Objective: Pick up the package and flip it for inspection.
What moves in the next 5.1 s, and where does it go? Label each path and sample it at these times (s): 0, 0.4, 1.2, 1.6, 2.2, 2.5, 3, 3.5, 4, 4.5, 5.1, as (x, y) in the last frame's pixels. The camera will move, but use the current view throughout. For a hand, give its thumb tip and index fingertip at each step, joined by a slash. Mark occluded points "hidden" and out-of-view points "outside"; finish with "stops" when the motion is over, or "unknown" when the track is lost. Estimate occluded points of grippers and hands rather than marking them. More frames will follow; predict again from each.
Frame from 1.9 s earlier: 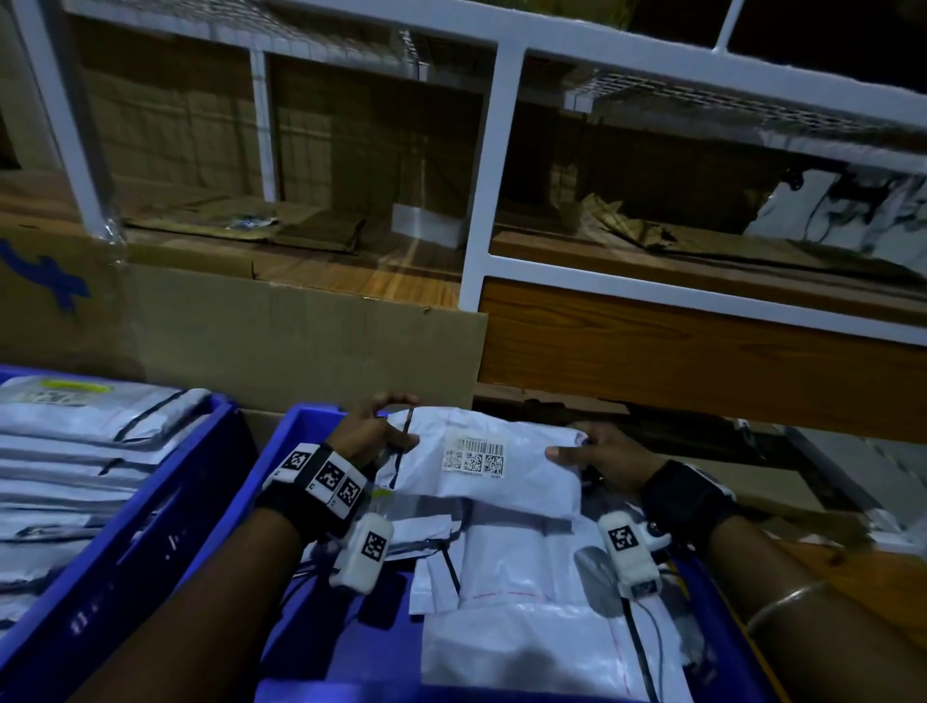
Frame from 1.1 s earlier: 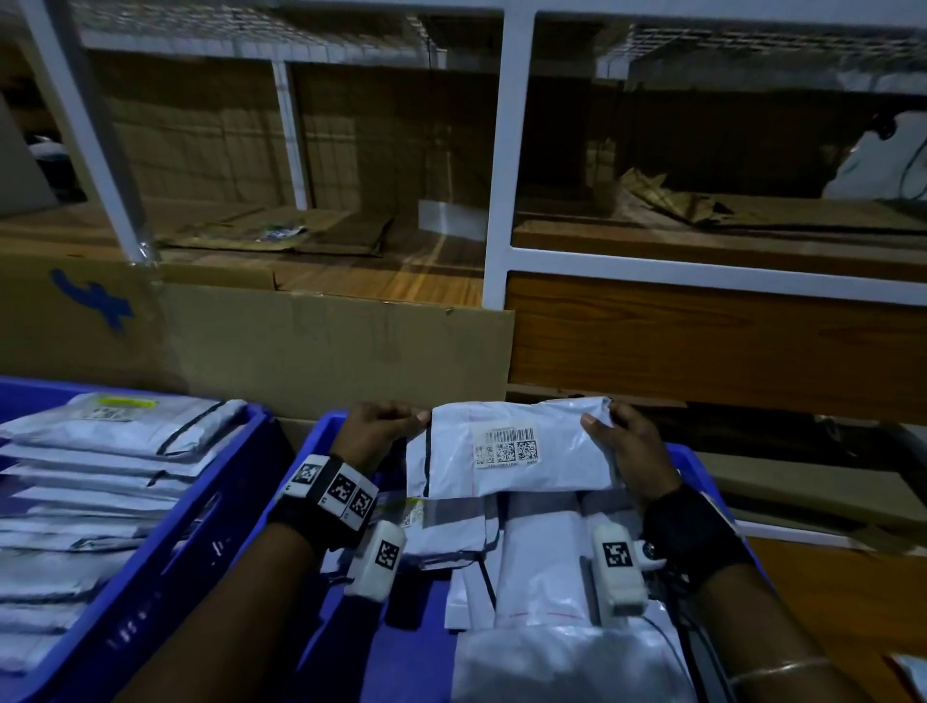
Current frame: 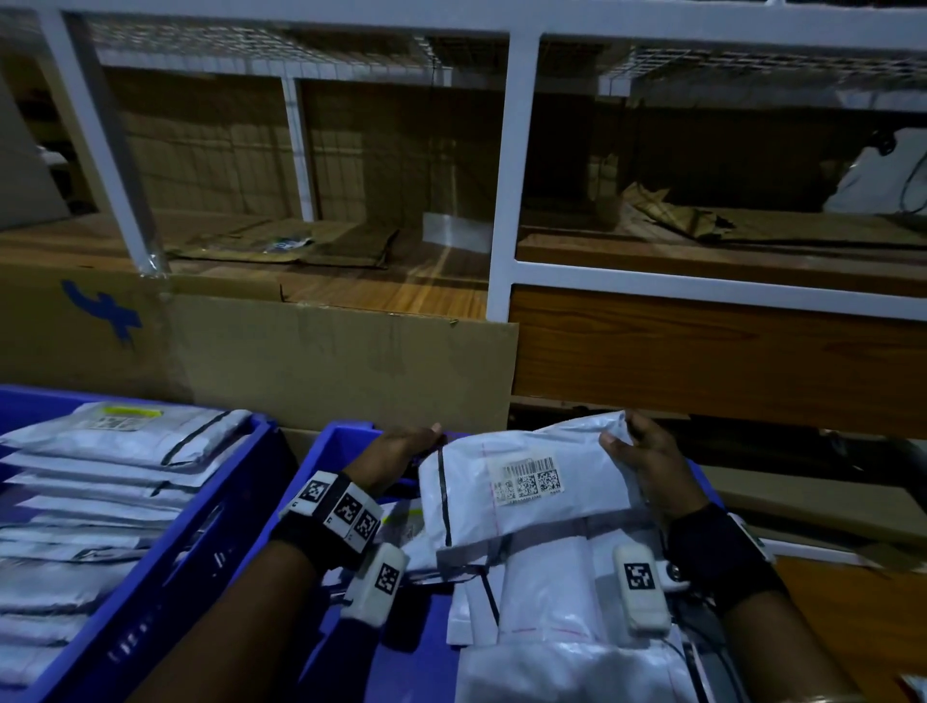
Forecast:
white mailer with black stripe and barcode label: (530, 483) (526, 497) (539, 481) (536, 468) (553, 443) (554, 444) (520, 464) (508, 472) (445, 516) (418, 524) (406, 528)
left hand: (442, 428)/(450, 460) (459, 467)/(466, 469) (464, 461)/(447, 459) (449, 441)/(450, 447) (466, 476)/(460, 458) (467, 472)/(458, 464) (428, 422)/(430, 438) (396, 417)/(391, 430) (388, 406)/(398, 416) (393, 415)/(403, 417) (392, 413)/(399, 417)
right hand: (600, 435)/(592, 425) (586, 436)/(584, 432) (608, 435)/(598, 426) (614, 405)/(605, 428) (652, 404)/(642, 423) (653, 405)/(639, 430) (597, 413)/(591, 419) (578, 457)/(582, 434) (511, 483)/(509, 473) (463, 493)/(500, 491) (443, 537)/(452, 485)

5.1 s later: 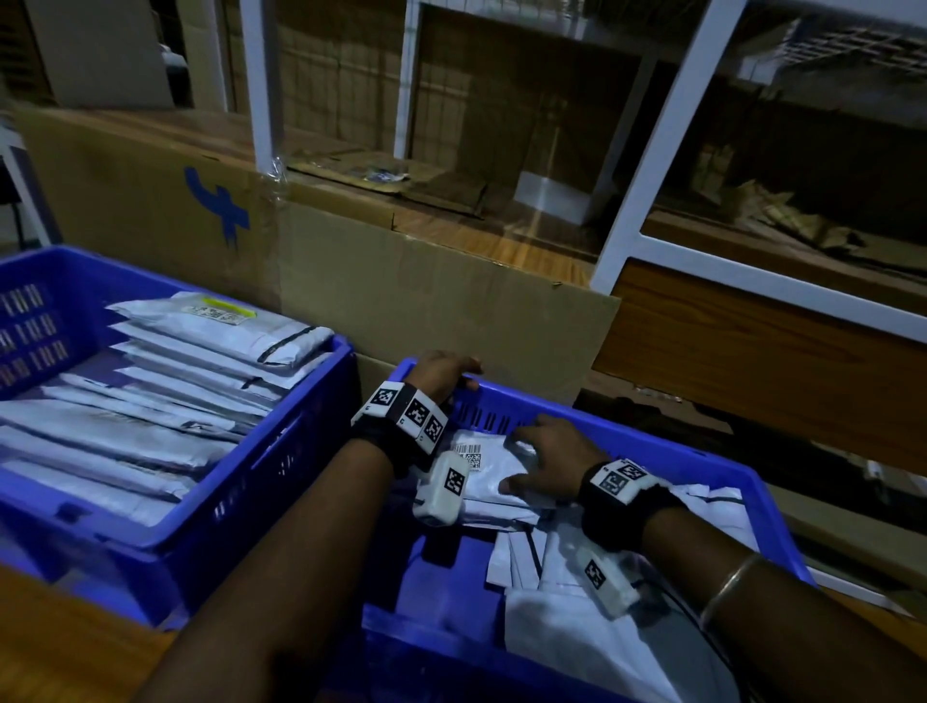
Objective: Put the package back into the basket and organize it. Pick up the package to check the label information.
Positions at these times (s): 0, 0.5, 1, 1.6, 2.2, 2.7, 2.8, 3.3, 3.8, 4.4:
white mailer with black stripe and barcode label: (490, 467) (492, 476) (487, 475) (514, 483) stops
flat white mailer with barcode label: (608, 646) (608, 646) (608, 646) (608, 646) (608, 646) (624, 659) (626, 658) (638, 580) (611, 485) (568, 430)
left hand: (474, 360)/(477, 366) (474, 361)/(480, 362) (473, 362)/(478, 367) (502, 395)/(501, 402) (539, 426)/(530, 439) (535, 423)/(527, 434) (534, 424)/(526, 436) (552, 418)/(536, 442) (551, 442)/(549, 442) (503, 390)/(506, 393)
right hand: (500, 486)/(511, 442) (536, 497)/(504, 464) (505, 495)/(498, 458) (522, 481)/(520, 447) (603, 608)/(600, 572) (607, 646)/(603, 600) (607, 644)/(608, 603) (625, 539)/(630, 513) (614, 450)/(614, 442) (647, 442)/(658, 441)

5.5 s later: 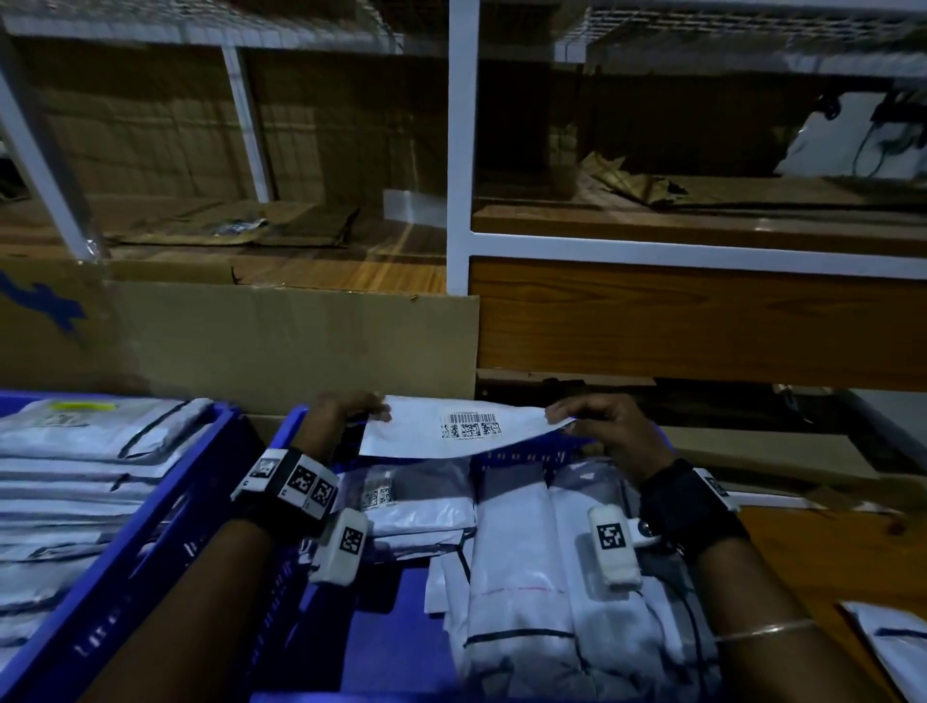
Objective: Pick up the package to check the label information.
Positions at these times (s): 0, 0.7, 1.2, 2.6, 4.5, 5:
flat white mailer with barcode label: (466, 426) (475, 452) (464, 461) (418, 502) (397, 513) (397, 513)
left hand: (384, 402)/(385, 416) (399, 427)/(394, 403) (376, 413)/(374, 405) (403, 449)/(397, 457) (420, 439)/(414, 443) unknown
right hand: (566, 428)/(554, 421) (557, 426)/(560, 400) (541, 438)/(540, 420) (444, 465)/(458, 446) unknown

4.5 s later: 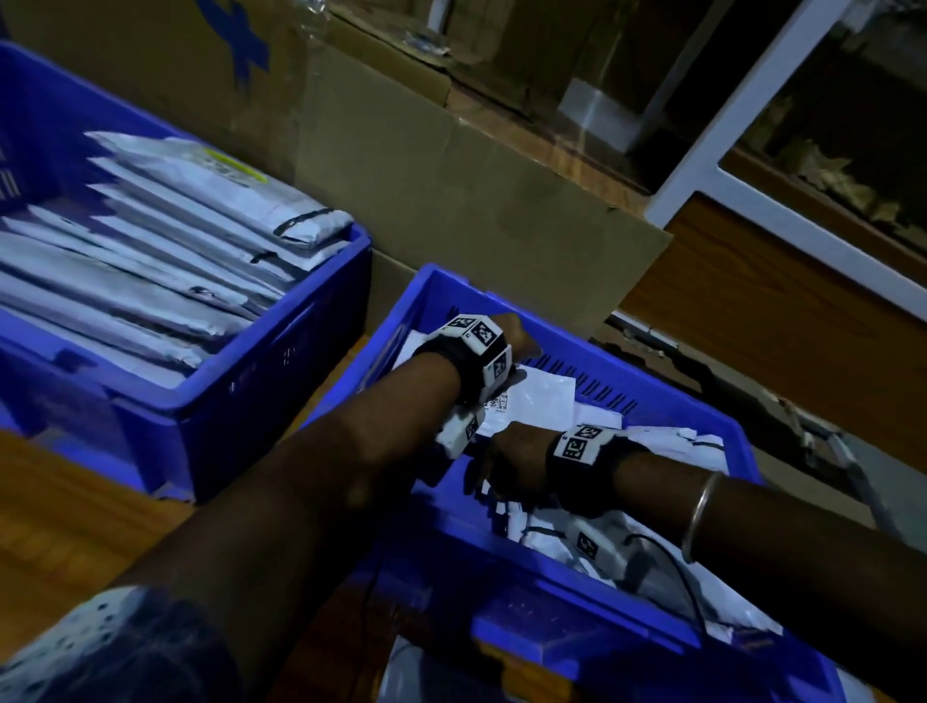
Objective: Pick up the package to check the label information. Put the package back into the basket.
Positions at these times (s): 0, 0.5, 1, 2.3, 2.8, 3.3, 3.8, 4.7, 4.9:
small white mailer with barcode label: hidden hidden (571, 523) (591, 398) (572, 367) (571, 368) (586, 344) (596, 358) (596, 357)

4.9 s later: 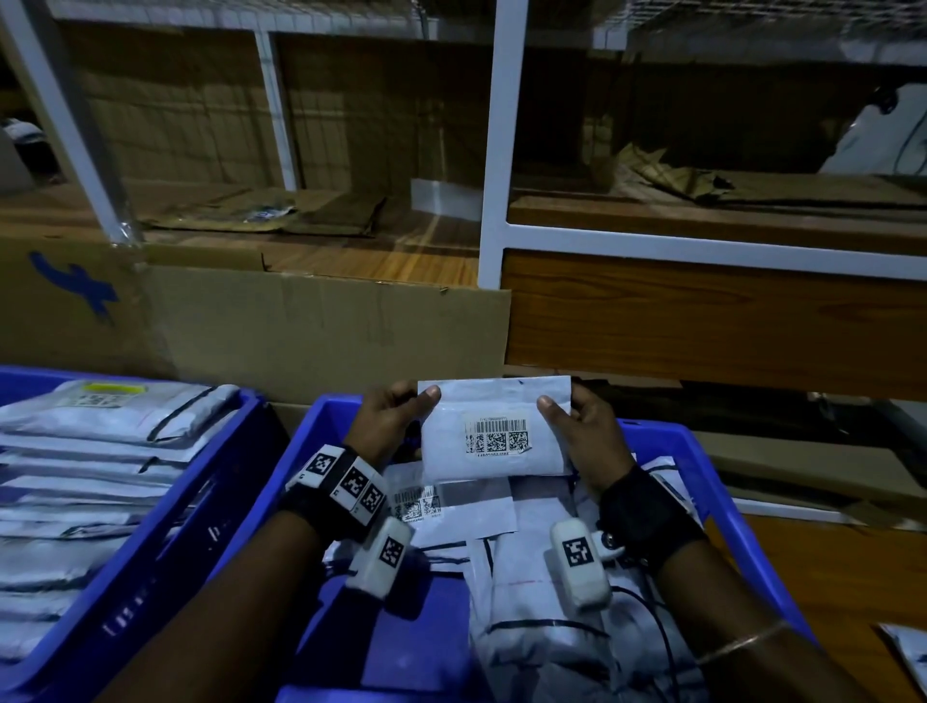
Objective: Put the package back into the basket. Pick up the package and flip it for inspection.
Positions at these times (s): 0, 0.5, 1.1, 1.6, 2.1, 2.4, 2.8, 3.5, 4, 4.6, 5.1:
small white mailer with barcode label: (495, 428) (513, 404) (484, 395) (448, 461) (409, 486) (403, 495) (398, 499) (393, 505) (394, 507) (393, 506) (432, 508)
left hand: (436, 390)/(441, 402) (467, 442)/(467, 434) (441, 396)/(438, 405) (370, 366)/(369, 375) (367, 380)/(374, 384) (366, 376)/(374, 383) (367, 375)/(372, 384) (349, 358)/(356, 369) (338, 360)/(347, 369) (384, 380)/(387, 389) (434, 413)/(432, 434)
right hand: (541, 399)/(536, 389) (558, 387)/(553, 378) (531, 433)/(547, 378) (496, 461)/(497, 428) (439, 477)/(452, 453) (452, 486)/(483, 456) (459, 500)/(467, 466) (397, 581)/(367, 482) (395, 554)/(380, 472) (427, 548)/(410, 472) (526, 480)/(530, 478)

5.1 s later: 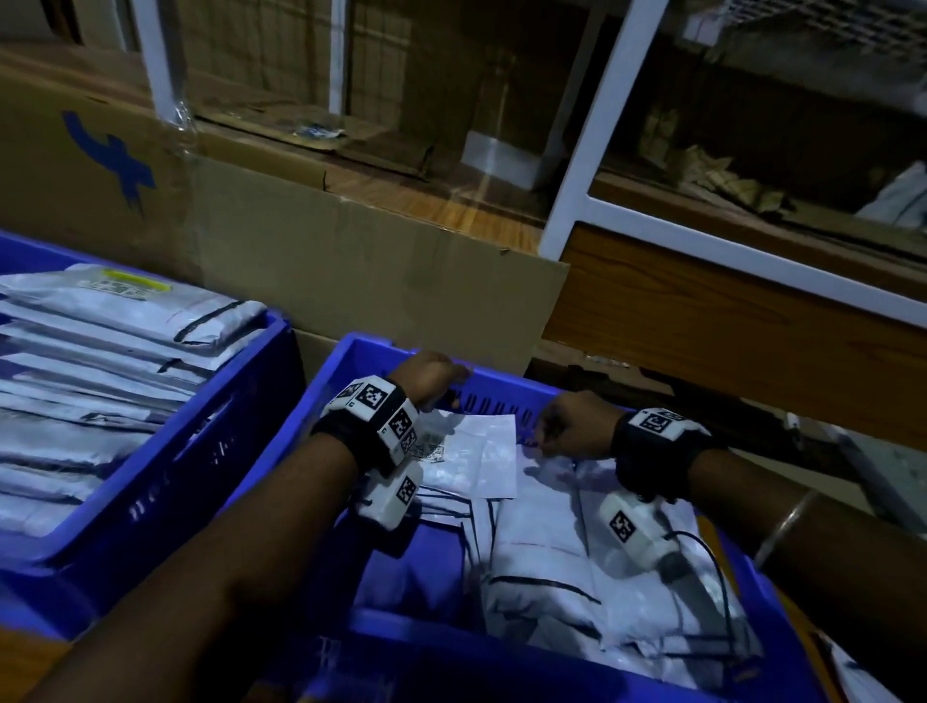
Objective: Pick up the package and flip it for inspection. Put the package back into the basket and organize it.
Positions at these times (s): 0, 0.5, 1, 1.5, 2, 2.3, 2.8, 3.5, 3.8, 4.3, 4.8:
long thick white mailer: (543, 533) (543, 533) (541, 535) (553, 534) (587, 492) (547, 451) (519, 395) (523, 387) (539, 408) (545, 397) (563, 399)
left hand: (466, 370)/(458, 390) (481, 403)/(467, 416) (480, 414)/(467, 418) (475, 417)/(464, 425) (509, 407)/(497, 422) (537, 400)/(536, 409) (507, 360)/(506, 368) (486, 355)/(479, 367) (466, 386)/(476, 354) (458, 384)/(472, 347) (470, 342)/(464, 352)
right hand: (542, 451)/(547, 449) (553, 463)/(569, 455) (536, 471)/(560, 463) (562, 461)/(577, 445) (608, 403)/(626, 386) (566, 366)/(578, 347) (521, 400)/(527, 369) (529, 424)/(522, 381) (552, 412)/(555, 388) (589, 388)/(606, 371) (609, 388)/(605, 379)

